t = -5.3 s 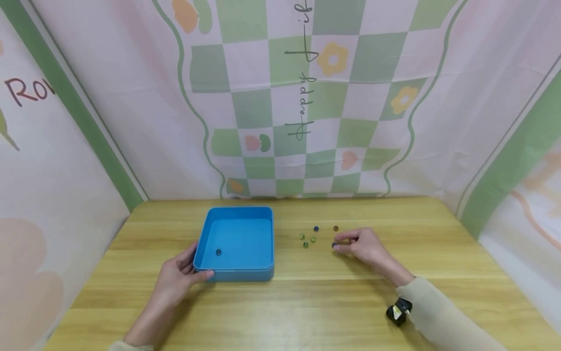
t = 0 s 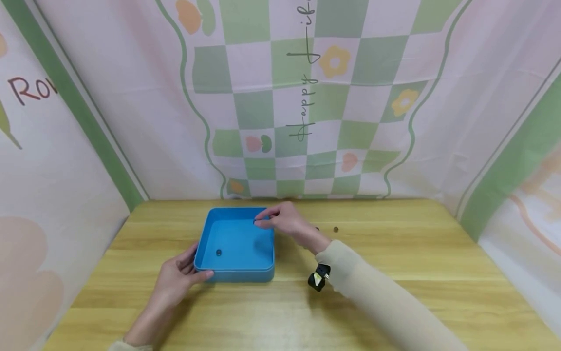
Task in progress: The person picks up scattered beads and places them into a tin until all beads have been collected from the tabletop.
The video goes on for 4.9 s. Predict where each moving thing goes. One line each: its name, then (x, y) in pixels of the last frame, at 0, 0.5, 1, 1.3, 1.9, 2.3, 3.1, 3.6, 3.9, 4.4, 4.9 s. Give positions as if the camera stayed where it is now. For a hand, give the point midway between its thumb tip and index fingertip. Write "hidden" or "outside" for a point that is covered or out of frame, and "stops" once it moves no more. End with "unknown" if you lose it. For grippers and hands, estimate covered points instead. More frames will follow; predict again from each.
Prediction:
blue glass bead: (255, 221) (244, 218) (234, 218) (231, 221) (229, 223) (224, 225) (222, 228) (219, 244) stops
right hand: (267, 223) (257, 221) (247, 222) (245, 223) (243, 226) (240, 226) (239, 229) (240, 229) (241, 224) (277, 224) (325, 219)

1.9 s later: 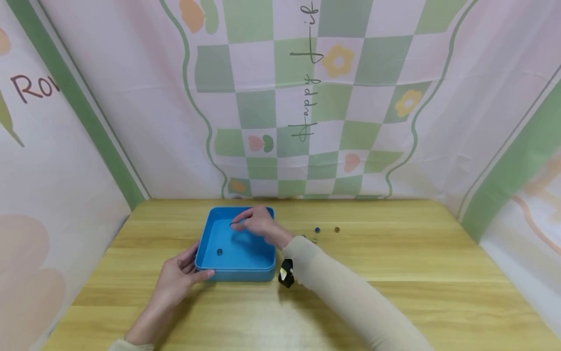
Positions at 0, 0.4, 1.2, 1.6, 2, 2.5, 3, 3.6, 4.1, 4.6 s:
blue glass bead: (231, 224) (227, 226) (225, 230) (221, 247) stops
right hand: (244, 225) (241, 226) (240, 229) (241, 229) (243, 224) (278, 224) (326, 220) (346, 225) (348, 228) (348, 230)

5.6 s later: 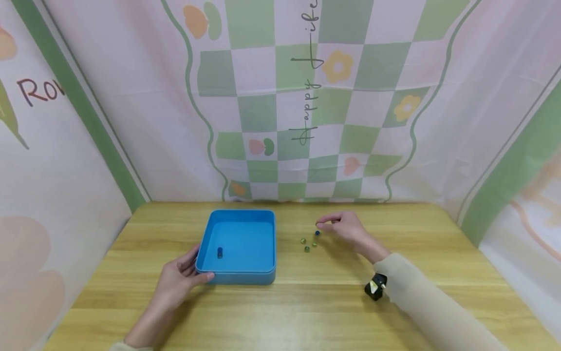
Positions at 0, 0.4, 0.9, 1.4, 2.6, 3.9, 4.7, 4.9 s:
brown glass bead: (317, 223) (301, 222) (280, 221) (265, 223) (253, 223) (237, 253) stops
right hand: (328, 224) (313, 222) (293, 221) (277, 224) (265, 224) (268, 223) (312, 223) (318, 228)

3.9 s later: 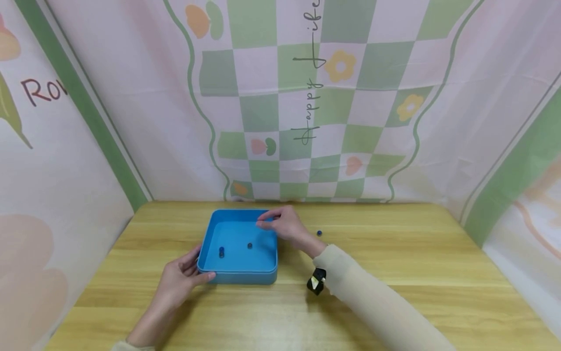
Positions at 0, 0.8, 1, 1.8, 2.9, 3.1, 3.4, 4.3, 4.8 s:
green glass bead: (316, 244) (316, 244) (316, 244) (316, 244) (316, 245) (313, 242) (311, 239) (290, 227) (280, 224)
right hand: (270, 222) (313, 223) (319, 228) (327, 243) (326, 245) (325, 242) (323, 240) (302, 227) (290, 225)

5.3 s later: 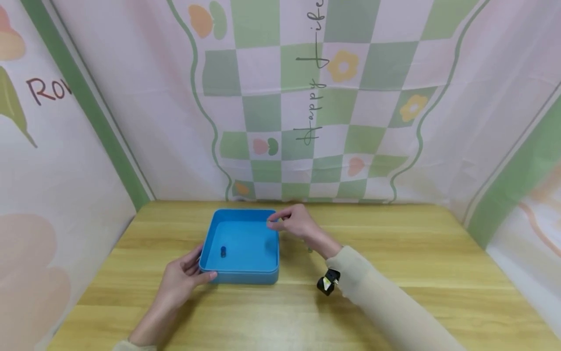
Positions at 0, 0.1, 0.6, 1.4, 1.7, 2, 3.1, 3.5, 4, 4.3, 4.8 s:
green glass bead: (268, 222) (265, 222) (255, 224) (242, 227) (239, 227) (235, 230) (231, 266) stops
right hand: (279, 223) (277, 222) (267, 223) (254, 227) (251, 227) (249, 230) (250, 229) (259, 222) (293, 218) (314, 220) (328, 228)

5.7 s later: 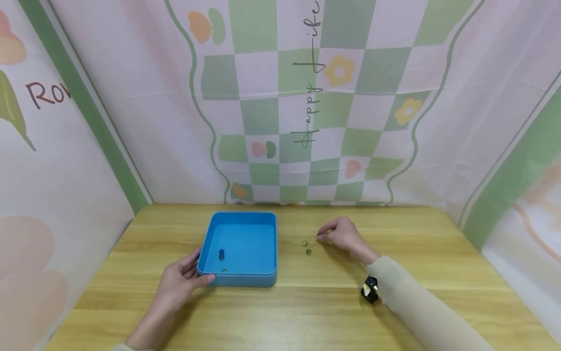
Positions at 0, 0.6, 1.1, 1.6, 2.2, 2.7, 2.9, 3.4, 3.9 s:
blue glass bead: (318, 235) (317, 235) (310, 235) (302, 232) (286, 229) (274, 227) (269, 226) (256, 225) (246, 225)
right hand: (329, 236) (329, 237) (322, 236) (313, 234) (298, 229) (285, 227) (281, 227) (267, 226) (257, 227)

